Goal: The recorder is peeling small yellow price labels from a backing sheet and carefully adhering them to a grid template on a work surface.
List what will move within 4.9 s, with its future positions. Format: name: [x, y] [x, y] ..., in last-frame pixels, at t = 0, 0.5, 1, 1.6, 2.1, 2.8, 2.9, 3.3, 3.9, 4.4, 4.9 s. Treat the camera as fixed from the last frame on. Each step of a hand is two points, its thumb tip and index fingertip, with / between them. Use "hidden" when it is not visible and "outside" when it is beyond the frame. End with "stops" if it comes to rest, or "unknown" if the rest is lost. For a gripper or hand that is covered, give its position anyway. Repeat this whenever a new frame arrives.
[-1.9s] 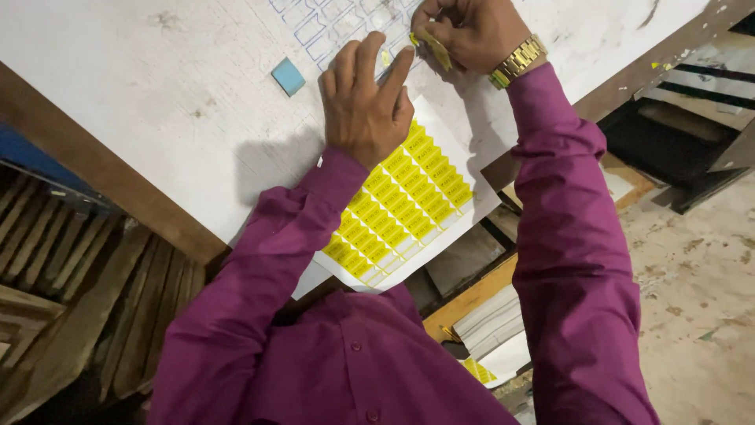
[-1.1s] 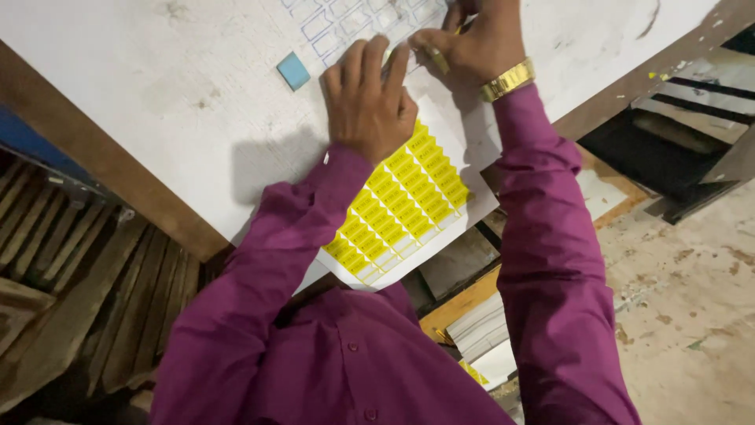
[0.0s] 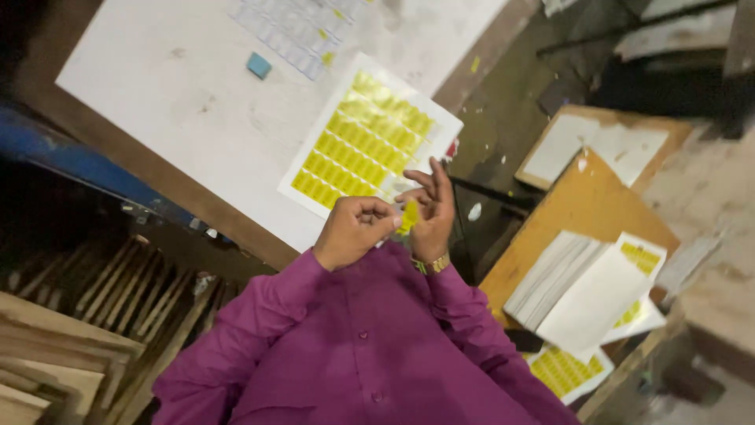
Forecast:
sheet of yellow price labels: [368, 142] [404, 149] [401, 146] [395, 151] [396, 146] [389, 141] [391, 140] [390, 142] [383, 143] stops
clump of overlapping yellow labels: [408, 217] [431, 206] [433, 193] [438, 189] [432, 194] [421, 184] [422, 186] [420, 192] [420, 189] [414, 194] [420, 192]
left hand: [396, 222]/[397, 222] [408, 172]/[415, 159] [412, 172]/[418, 164] [407, 167]/[414, 157] [411, 164]/[412, 159] [411, 158]/[407, 145] [411, 159]/[407, 148] [409, 159]/[407, 154] [408, 170]/[404, 161] [401, 166]/[399, 162] [403, 174]/[403, 168]
right hand: [412, 196]/[435, 161] [430, 193]/[440, 178] [426, 179]/[427, 163] [428, 179]/[427, 163] [418, 186]/[425, 159] [416, 170]/[421, 161] [417, 172]/[423, 162] stops

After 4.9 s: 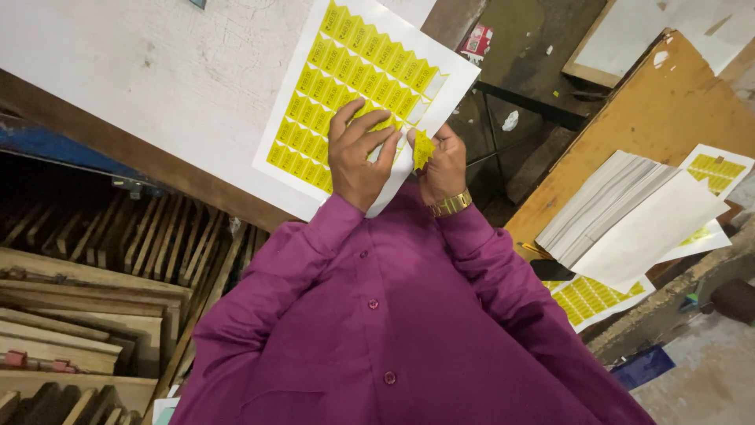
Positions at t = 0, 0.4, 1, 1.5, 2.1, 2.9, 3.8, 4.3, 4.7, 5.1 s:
sheet of yellow price labels: [361, 100] [360, 102] [356, 107] [361, 105] [360, 114] [360, 118] [357, 114] [359, 109] [364, 110] [359, 105]
clump of overlapping yellow labels: [422, 149] [413, 151] [408, 157] [422, 150] [429, 152] [409, 154] [399, 154] [407, 148] [403, 159] [400, 162]
left hand: [394, 138]/[393, 130] [394, 131]/[392, 127] [389, 128]/[386, 125] [382, 128]/[385, 113] [386, 135]/[382, 130] [383, 138]/[377, 135] [385, 136]/[374, 127] [377, 139]/[379, 132] [383, 127]/[380, 94] [391, 129]/[391, 114]
right hand: [414, 133]/[415, 113] [410, 134]/[417, 112] [407, 137]/[413, 119] [415, 134]/[419, 119] [414, 136]/[421, 109] [407, 134]/[415, 110] [401, 129]/[406, 109] [404, 125]/[411, 103] [399, 141]/[416, 108] [397, 142]/[415, 109]

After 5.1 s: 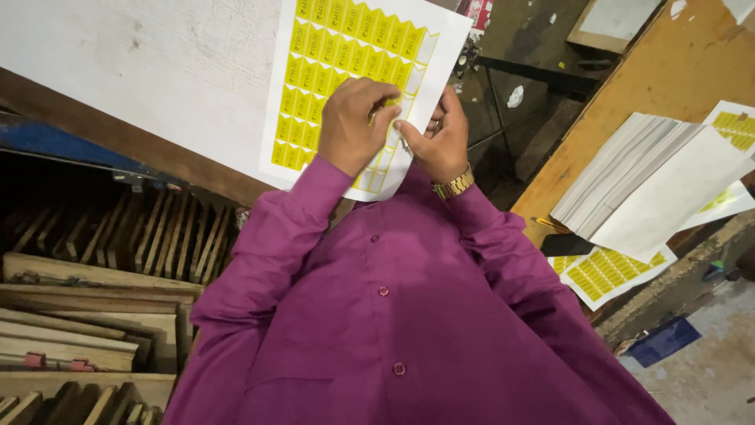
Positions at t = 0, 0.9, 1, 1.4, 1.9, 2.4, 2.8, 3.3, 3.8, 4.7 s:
sheet of yellow price labels: [360, 86] [365, 86] [368, 80] [368, 80] [368, 80] [368, 80] [368, 80] [368, 80] [368, 80] [357, 60]
clump of overlapping yellow labels: [405, 144] hidden hidden hidden [425, 182] [423, 220] [427, 200] [433, 173] [439, 144] [434, 105]
left hand: [395, 109]/[394, 92] [361, 113]/[354, 51] [355, 127]/[352, 53] [368, 169]/[368, 97] [383, 169]/[385, 152] [387, 196]/[384, 191] [385, 236]/[385, 231] [377, 199]/[376, 194] [356, 121]/[352, 107] [346, 86]/[332, 52]
right hand: [400, 122]/[419, 87] [411, 120]/[450, 73] [431, 113]/[468, 71] [397, 169]/[397, 163] [415, 160]/[411, 149] [416, 198]/[417, 177] [404, 232]/[405, 227] [399, 202]/[399, 195] [424, 120]/[416, 122] [418, 88]/[407, 93]

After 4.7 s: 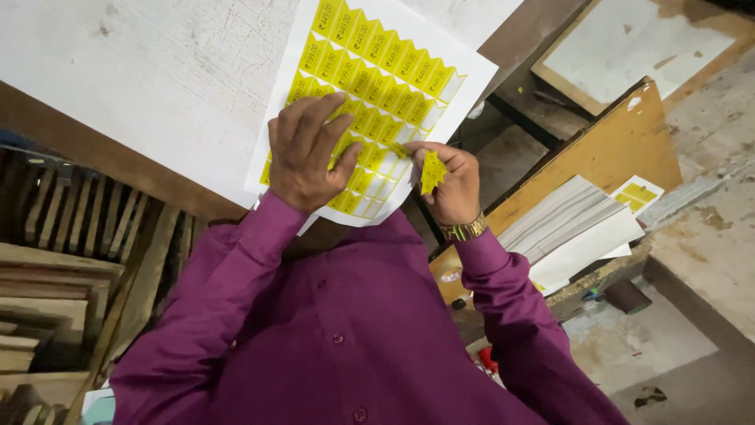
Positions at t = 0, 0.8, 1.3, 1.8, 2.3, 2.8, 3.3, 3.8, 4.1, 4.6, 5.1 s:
sheet of yellow price labels: [363, 109] [363, 107] [357, 107] [358, 107] [343, 94] [343, 94] [343, 94] [353, 103] [353, 107] [347, 97] [328, 83]
clump of overlapping yellow labels: [432, 171] [415, 156] [412, 151] [453, 135] [408, 146] [385, 143] [393, 190] [432, 184] [422, 170] [456, 145] [379, 152]
small yellow price label piece: hidden hidden hidden hidden hidden hidden hidden [407, 156] [393, 148] [422, 113] [333, 118]
left hand: [354, 144]/[349, 115] [353, 142]/[346, 115] [352, 141]/[346, 113] [353, 138]/[345, 113] [362, 139]/[345, 110] [338, 124]/[326, 111] [356, 164]/[344, 131] [360, 157]/[361, 131] [359, 153]/[359, 130] [356, 152]/[357, 127] [330, 121]/[304, 92]
right hand: [420, 152]/[407, 151] [412, 135]/[410, 132] [404, 131]/[401, 130] [437, 113]/[431, 121] [388, 124]/[374, 127] [372, 118]/[373, 74] [383, 166]/[386, 164] [429, 160]/[419, 159] [412, 148]/[404, 148] [441, 119]/[434, 118] [364, 121]/[361, 116]

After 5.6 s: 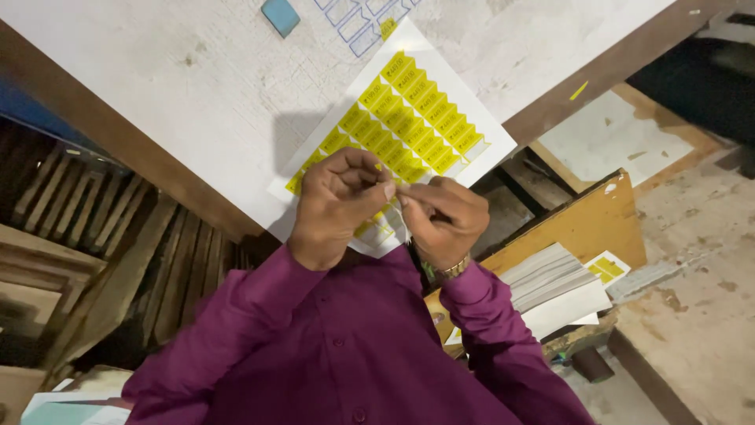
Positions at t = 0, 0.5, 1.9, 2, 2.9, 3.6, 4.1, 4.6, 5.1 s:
sheet of yellow price labels: [389, 139] [389, 139] [389, 139] [389, 139] [405, 155] [407, 152] [406, 137] [404, 128] [393, 126]
clump of overlapping yellow labels: [407, 224] [418, 240] [419, 226] [413, 227] [533, 177] [532, 135] [562, 32] outside outside
small yellow price label piece: [404, 193] [412, 211] [432, 196] [420, 198] [531, 133] [532, 84] outside outside outside
left hand: [387, 189]/[382, 171] [400, 212]/[394, 180] [394, 212]/[391, 173] [394, 212]/[392, 173] [367, 172]/[359, 138] [371, 162]/[367, 128] [365, 142]/[361, 111] [370, 114]/[373, 90] [404, 6]/outside
right hand: [404, 196]/[406, 185] [411, 209]/[442, 173] [419, 204]/[513, 158] [418, 200]/[512, 156] [542, 142]/[629, 118] [543, 97]/[629, 72] outside outside outside

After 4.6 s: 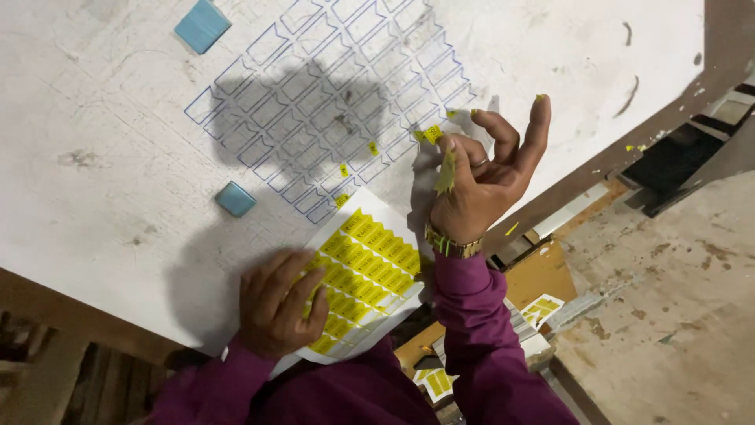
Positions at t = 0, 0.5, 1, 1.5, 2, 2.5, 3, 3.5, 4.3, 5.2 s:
clump of overlapping yellow labels: [446, 172] [398, 171] [389, 163] [381, 165] [423, 165] [425, 163] [438, 179] [429, 404] outside [478, 399]
small yellow price label piece: [433, 133] [374, 134] [366, 124] [362, 121] [364, 115] [364, 117] [422, 200] stops
left hand: [318, 282]/[319, 266] [341, 190]/[350, 181] [353, 186]/[349, 189] [351, 188]/[351, 185] [348, 190]/[348, 191] [357, 177]/[353, 191] [356, 210]/[357, 203] [379, 413]/[379, 393] outside [431, 406]/[432, 385]
right hand: [448, 141]/[547, 105] [399, 145]/[490, 103] [394, 140]/[478, 104] [390, 142]/[464, 102] [443, 141]/[505, 107] [443, 142]/[502, 109] [466, 156]/[538, 127] [421, 387]/[413, 370] outside [485, 381]/[506, 341]

